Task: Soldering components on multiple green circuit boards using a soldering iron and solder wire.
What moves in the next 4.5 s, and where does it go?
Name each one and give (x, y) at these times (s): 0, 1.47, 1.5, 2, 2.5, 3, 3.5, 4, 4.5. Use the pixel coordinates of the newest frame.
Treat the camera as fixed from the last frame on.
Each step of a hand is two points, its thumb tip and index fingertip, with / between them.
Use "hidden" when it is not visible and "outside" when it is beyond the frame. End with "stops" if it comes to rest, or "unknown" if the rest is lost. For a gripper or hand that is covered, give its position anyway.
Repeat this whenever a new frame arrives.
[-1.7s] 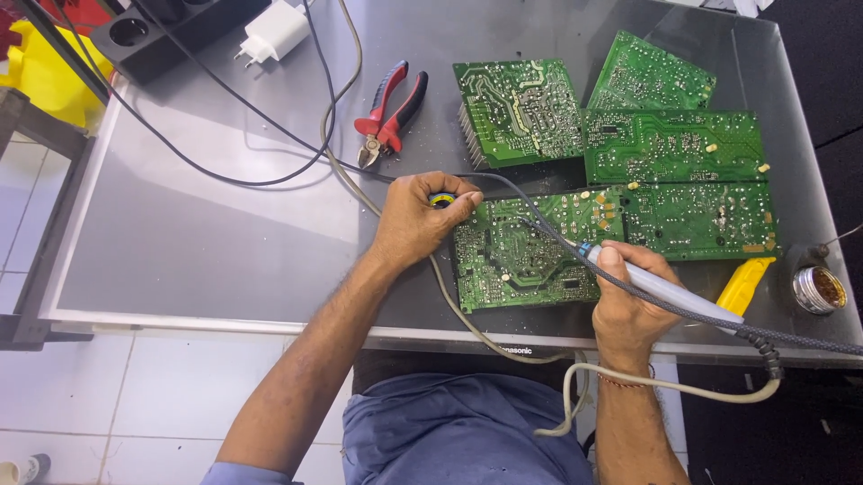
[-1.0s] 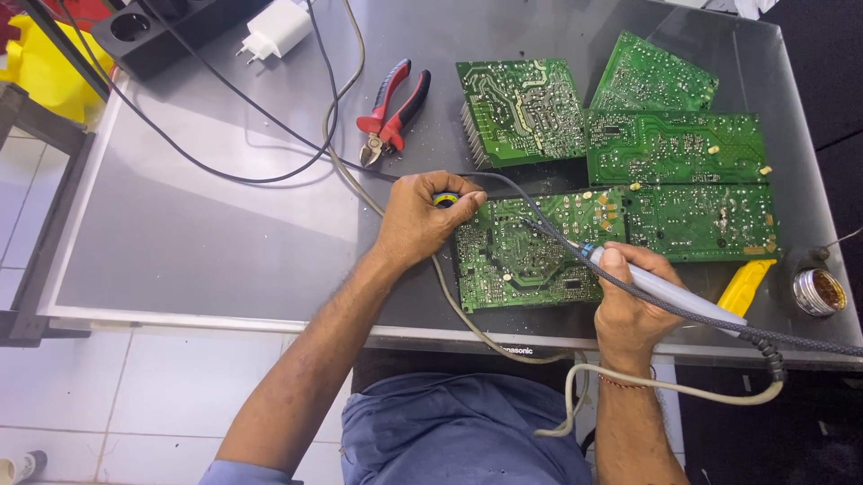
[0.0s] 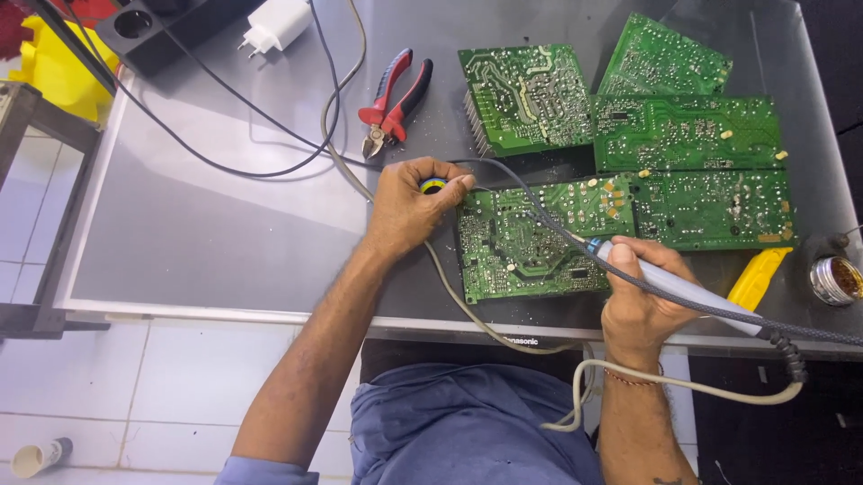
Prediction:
grey soldering iron: (659, 278) (643, 278) stops
left hand: (472, 181)/(464, 180) (463, 196)/(457, 193) stops
right hand: (622, 244)/(625, 246) (601, 245)/(605, 250) stops

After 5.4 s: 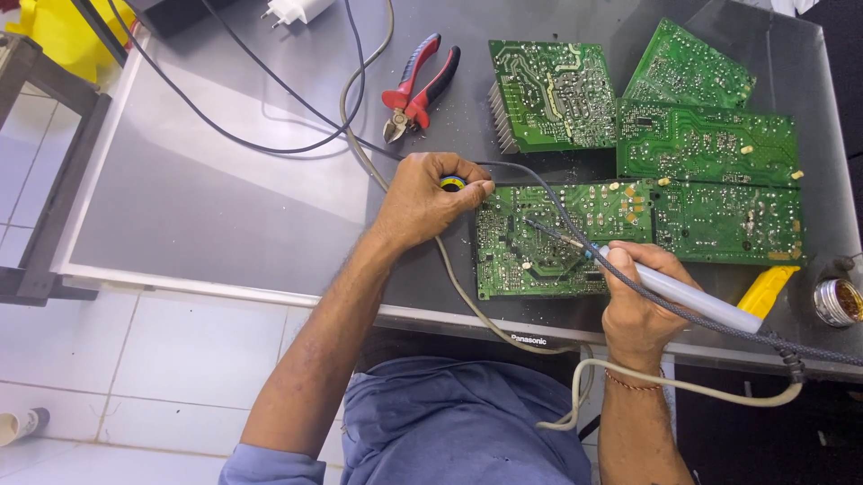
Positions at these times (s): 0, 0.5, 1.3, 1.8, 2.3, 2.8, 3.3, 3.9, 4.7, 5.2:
grey soldering iron: (662, 284) (675, 290) (773, 316) (760, 320) (779, 335) (791, 323) (786, 313) (780, 305) (770, 304) (770, 302)
small yellow and blue solder wire spool: (452, 185) (451, 183) (450, 198) (531, 215) (542, 179) (544, 184) (582, 169) (575, 180) stops
left hand: (489, 190)/(483, 189) (491, 189)/(482, 188) (496, 196)/(490, 198) (570, 216)/(562, 222) (578, 186)/(576, 192) (572, 187)/(578, 194) (619, 181)/(607, 187) (617, 188)/(595, 195) stops
right hand: (617, 248)/(621, 252) (633, 256)/(640, 259) (738, 292)/(742, 295) (727, 296)/(727, 299) (746, 312)/(751, 321) (766, 296)/(761, 294) (756, 278)/(750, 280) (744, 265)/(738, 271) (735, 262)/(729, 265) (732, 261)/(728, 266)

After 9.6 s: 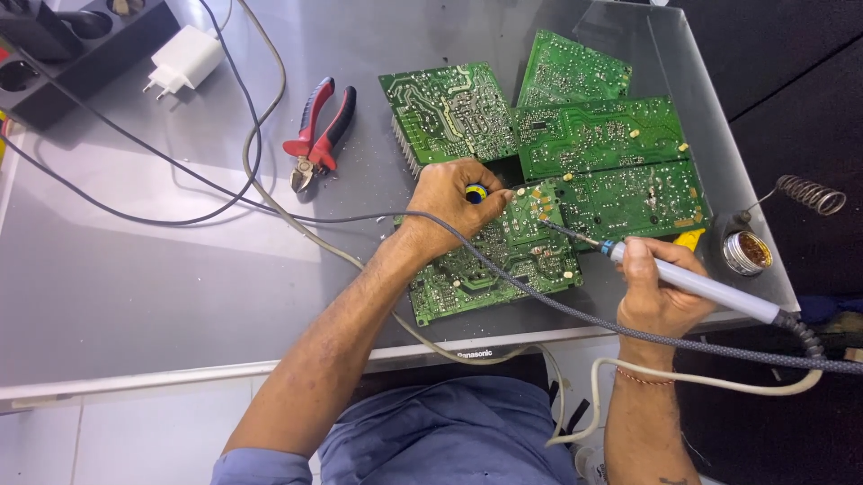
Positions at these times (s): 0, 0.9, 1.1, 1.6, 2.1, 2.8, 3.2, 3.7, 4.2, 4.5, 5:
grey soldering iron: (673, 273) (664, 268) (665, 269) (672, 272) (666, 288) stops
left hand: (512, 193)/(499, 200) (506, 195)/(500, 196) (508, 196)/(501, 196) (506, 190)/(500, 192) (508, 205)/(502, 203) (508, 209)/(504, 208) stops
right hand: (637, 241)/(635, 243) (622, 235)/(625, 237) (624, 235)/(628, 238) (631, 237)/(634, 241) (625, 255)/(625, 262) stops

